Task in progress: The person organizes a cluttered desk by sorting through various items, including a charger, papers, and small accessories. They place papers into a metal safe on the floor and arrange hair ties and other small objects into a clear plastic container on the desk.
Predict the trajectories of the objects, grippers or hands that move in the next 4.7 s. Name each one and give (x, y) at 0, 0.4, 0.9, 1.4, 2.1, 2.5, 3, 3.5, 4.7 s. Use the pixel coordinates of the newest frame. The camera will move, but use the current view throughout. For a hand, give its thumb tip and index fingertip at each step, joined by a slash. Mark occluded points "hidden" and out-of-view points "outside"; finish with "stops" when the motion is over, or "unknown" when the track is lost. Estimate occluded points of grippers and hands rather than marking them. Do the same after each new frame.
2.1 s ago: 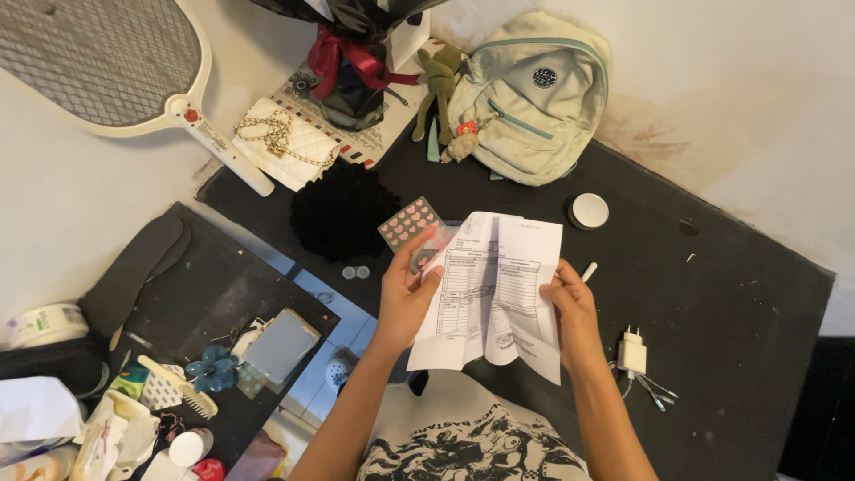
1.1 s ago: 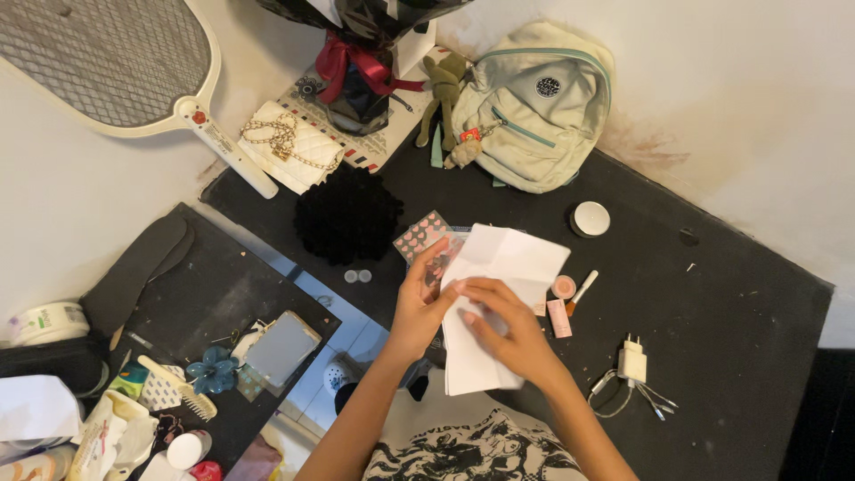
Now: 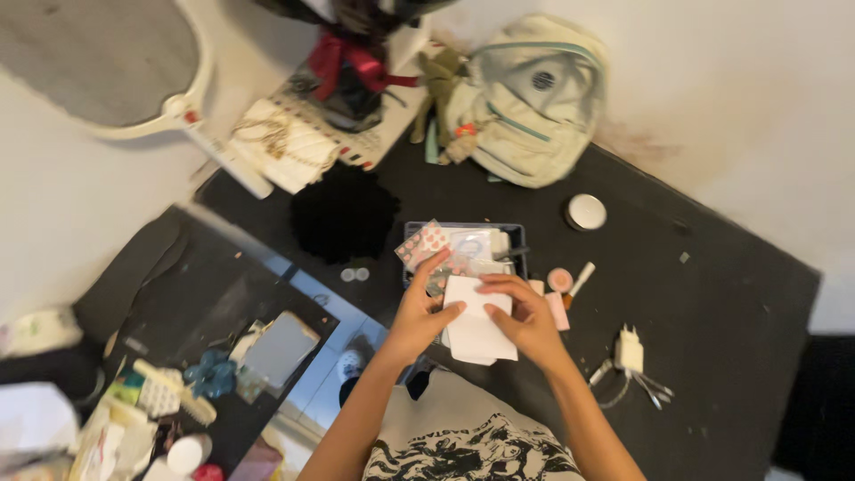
white printed paper: (478, 318) (520, 371) outside outside outside outside outside outside hidden
pink heart sticker sheet: (423, 247) (515, 284) (490, 231) hidden hidden hidden hidden hidden hidden
gray textured cabinet door: hidden hidden hidden (743, 427) (743, 427) (743, 427) (815, 467) (851, 466) outside
left hand: (463, 308)/(449, 252) (510, 341)/(526, 295) (480, 234)/(499, 211) (489, 203)/(497, 177) outside (792, 475)/(787, 457) (796, 449)/(780, 421) (814, 436)/(799, 418) outside
right hand: (487, 311)/(480, 292) (529, 373)/(530, 355) outside outside outside outside outside outside (800, 418)/(798, 416)

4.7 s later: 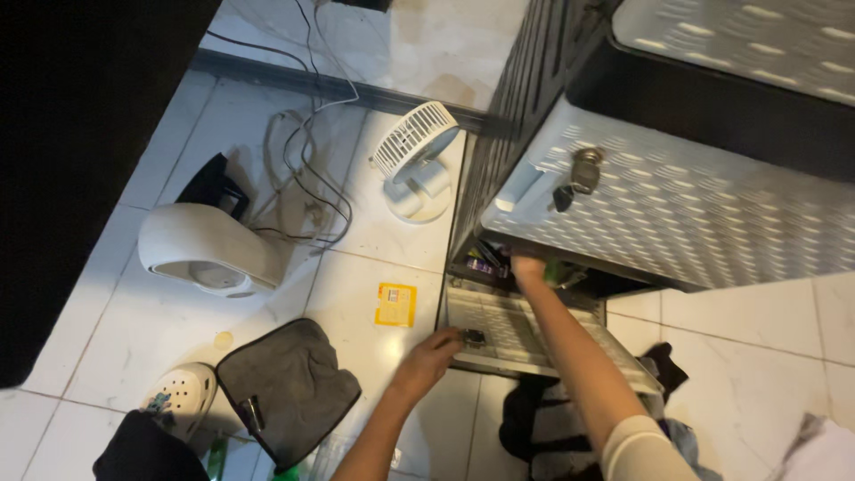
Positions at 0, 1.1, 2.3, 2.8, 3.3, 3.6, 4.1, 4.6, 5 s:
gray textured cabinet door: (550, 342) (559, 281) (578, 269) (572, 282) (572, 282) (572, 282) hidden hidden hidden
left hand: (445, 357)/(461, 345) (461, 260)/(450, 247) (456, 272)/(452, 276) (451, 257)/(467, 257) (489, 249)/(489, 236) (446, 221)/(460, 203) outside outside unknown
right hand: (517, 228)/(525, 228) (613, 305)/(634, 294) (633, 290)/(650, 294) (640, 289)/(605, 287) (521, 276)/(514, 257) (381, 148)/(344, 153) outside unknown

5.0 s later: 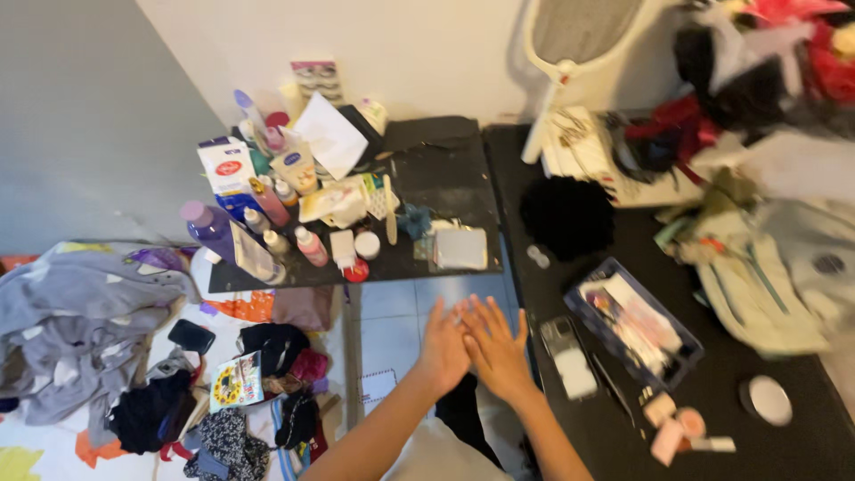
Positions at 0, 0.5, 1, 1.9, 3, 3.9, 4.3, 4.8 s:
small rectangular mirror: (460, 249) (453, 253) (454, 198) (423, 180) stops
teal and pink sticker sheet: (425, 250) (425, 250) (425, 250) (429, 257) (443, 268) (621, 332) (616, 339) (616, 339)
white and blue bandage packet: hidden hidden (439, 246) (439, 246) (437, 231) (445, 221) (537, 249) (554, 266)
bunch of black hair ties: hidden hidden (438, 251) (438, 251) (432, 238) hidden hidden (553, 296)
left hand: (441, 299)/(477, 298) (415, 254)/(409, 226) (413, 244)/(421, 212) (406, 257)/(409, 245) (418, 237)/(428, 220) (436, 217)/(433, 214) (542, 236)/(553, 241) (576, 256)/(568, 260)
right hand: (466, 339)/(461, 309) (470, 286)/(460, 228) (456, 224)/(463, 178) (418, 264)/(451, 257) (449, 272)/(456, 258) (640, 334)/(647, 313) (576, 266)/(563, 254) (589, 276)/(580, 260)

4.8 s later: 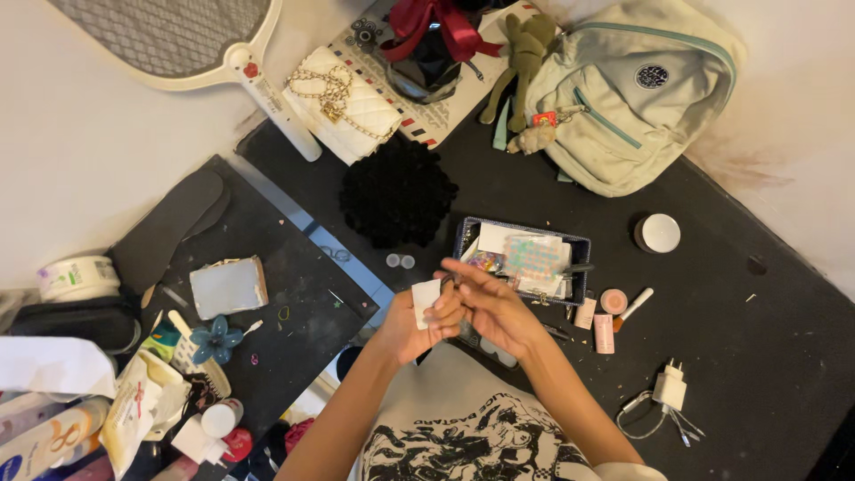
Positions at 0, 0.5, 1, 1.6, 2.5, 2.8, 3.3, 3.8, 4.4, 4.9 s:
white and blue bandage packet: (426, 303) (416, 296) (422, 293) (445, 290) (576, 259) stops
bunch of black hair ties: (453, 289) (455, 296) (459, 299) (645, 311) (598, 317) (562, 308) (540, 303) (519, 298) (445, 310) (364, 370)
small metallic hair clip: hidden (476, 288) (480, 296) (545, 299) (641, 304) (601, 295) (567, 295) (544, 293) (434, 303) (333, 368)
left hand: (436, 289)/(431, 306) (427, 282)/(424, 299) (411, 260)/(445, 288) (446, 273)/(453, 282) (594, 301)/(593, 294) (559, 305)/(559, 301) (532, 315)/(529, 311) (506, 310)/(500, 303) (432, 318)/(437, 309) (320, 398)/(325, 394)
right hand: (464, 289)/(445, 267) (474, 299)/(463, 281) (479, 306)/(471, 290) (692, 297)/(678, 295) (660, 299)/(625, 281) (599, 302)/(595, 281) (575, 302)/(586, 287) (552, 289)/(551, 276) (444, 298)/(435, 294) (334, 359)/(332, 358)

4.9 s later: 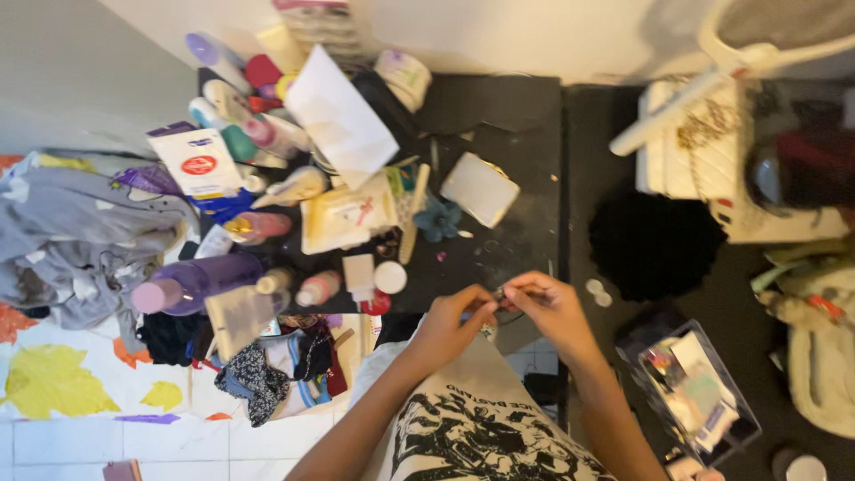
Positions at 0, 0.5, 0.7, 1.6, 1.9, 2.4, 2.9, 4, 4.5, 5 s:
bunch of black hair ties: (488, 313) (389, 286) (437, 317) outside outside outside outside (718, 472) (700, 451) (714, 445)
small metallic hair clip: (500, 294) (401, 243) hidden hidden hidden hidden hidden hidden hidden hidden
left hand: (494, 308)/(491, 307) (390, 289)/(396, 293) (390, 276)/(398, 280) outside outside outside outside (730, 434)/(707, 442) (715, 424)/(696, 423) (706, 415)/(704, 428)
right hand: (510, 290)/(504, 286) (394, 245)/(404, 242) (442, 254)/(440, 254) outside outside outside outside outside/(739, 480) (715, 469)/(705, 455) (749, 467)/(731, 453)

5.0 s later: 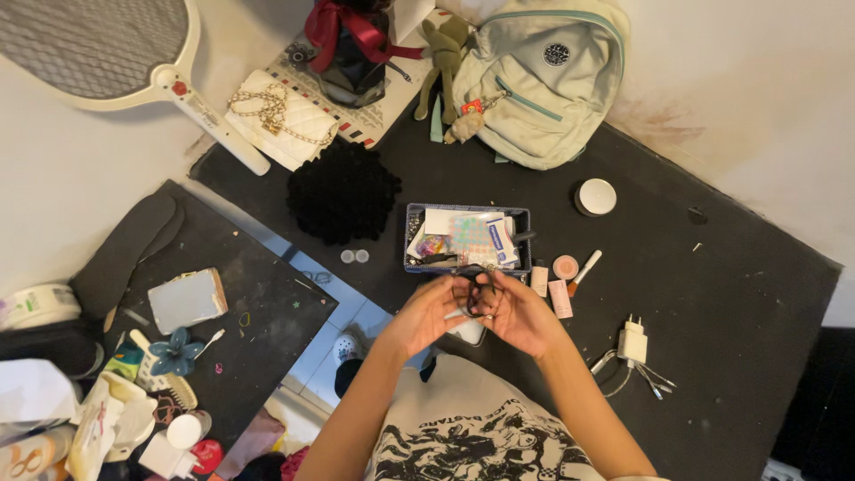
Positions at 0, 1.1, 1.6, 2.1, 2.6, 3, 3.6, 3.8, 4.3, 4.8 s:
bunch of black hair ties: (474, 289) (497, 249) (491, 251) (489, 240) (477, 230) (474, 224) hidden hidden hidden hidden
left hand: (448, 281)/(465, 284) (486, 233)/(490, 243) (474, 233)/(474, 236) (472, 245)/(470, 234) (398, 235)/(400, 232) (373, 273)/(376, 270) (527, 304)/(563, 328) (581, 348)/(615, 382) outside outside
right hand: (502, 274)/(482, 282) (515, 248)/(509, 250) (508, 240)/(505, 234) (497, 263)/(500, 246) (499, 241)/(489, 227) (502, 229)/(498, 213) (492, 326)/(496, 295) (542, 387)/(558, 357) outside outside

